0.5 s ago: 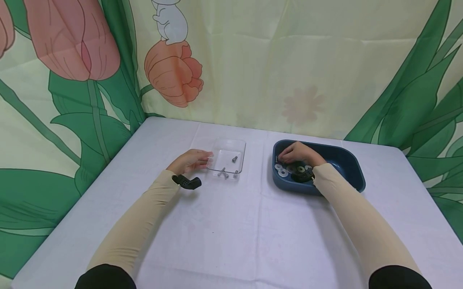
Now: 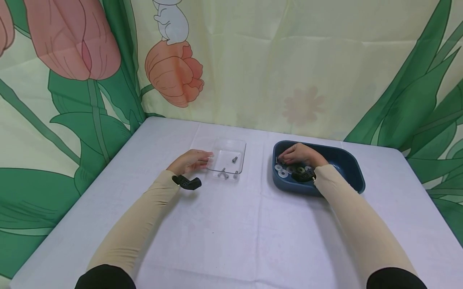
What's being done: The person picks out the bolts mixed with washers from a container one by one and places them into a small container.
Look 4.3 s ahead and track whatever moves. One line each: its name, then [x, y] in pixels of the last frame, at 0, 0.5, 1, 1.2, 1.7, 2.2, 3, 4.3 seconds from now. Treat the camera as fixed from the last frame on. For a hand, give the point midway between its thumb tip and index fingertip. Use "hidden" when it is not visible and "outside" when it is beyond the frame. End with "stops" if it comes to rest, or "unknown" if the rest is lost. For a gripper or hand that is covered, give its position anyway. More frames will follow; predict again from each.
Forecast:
small metal bolt: hidden [281, 159] [284, 155] [285, 152] [285, 144] [275, 135] [257, 125] [233, 144]
right hand: [284, 158] [285, 157] [285, 153] [287, 150] [286, 141] [278, 132] [259, 122] [234, 142]

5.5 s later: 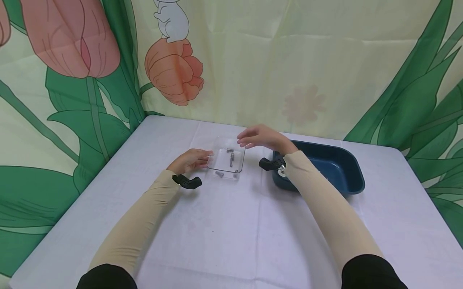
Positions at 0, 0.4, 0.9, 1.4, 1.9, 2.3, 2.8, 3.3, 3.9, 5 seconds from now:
right hand: [241, 141] [249, 140] [263, 138] [280, 145] [284, 152] [284, 155] [284, 156] [282, 155] stops

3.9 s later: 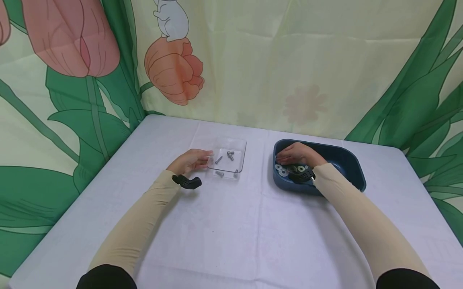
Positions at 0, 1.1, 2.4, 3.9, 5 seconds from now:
small metal bolt: hidden hidden [276, 157] [278, 153] [281, 138]
right hand: [281, 156] [280, 155] [278, 152] [282, 149] [285, 135]

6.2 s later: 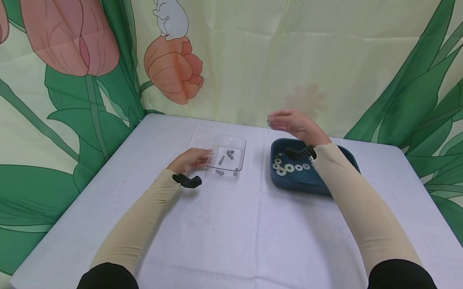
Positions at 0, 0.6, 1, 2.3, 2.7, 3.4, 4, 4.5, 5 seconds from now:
small metal bolt: [269, 121] [264, 121] [260, 122] [244, 127] [238, 130] [235, 132] [237, 145] [238, 155] [238, 155]
right hand: [272, 118] [267, 118] [262, 119] [246, 125] [241, 127] stops

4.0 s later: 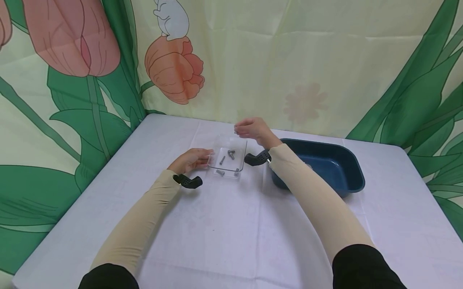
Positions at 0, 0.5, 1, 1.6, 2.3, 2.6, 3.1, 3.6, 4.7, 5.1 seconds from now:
small metal bolt: [237, 145] [239, 156] stops
right hand: [237, 128] [237, 127] [239, 129] [246, 131] [266, 137] [274, 140] [284, 146] [288, 150] [282, 152] [278, 156]

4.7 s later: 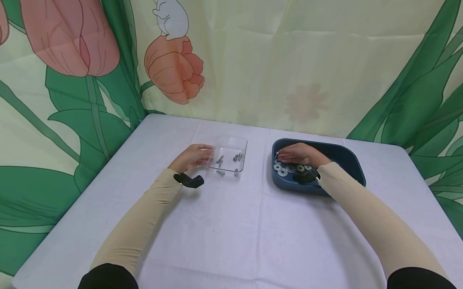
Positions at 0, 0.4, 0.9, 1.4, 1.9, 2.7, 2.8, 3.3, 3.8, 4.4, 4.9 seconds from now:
small metal bolt: hidden hidden hidden [277, 158] [277, 158] [282, 151] [283, 149] [281, 141] [278, 133] [273, 129] [264, 126]
right hand: [283, 152] [278, 156] [278, 157] [279, 155] [279, 153] [285, 148] [285, 146] [284, 137] [281, 129] [277, 124] [268, 121]

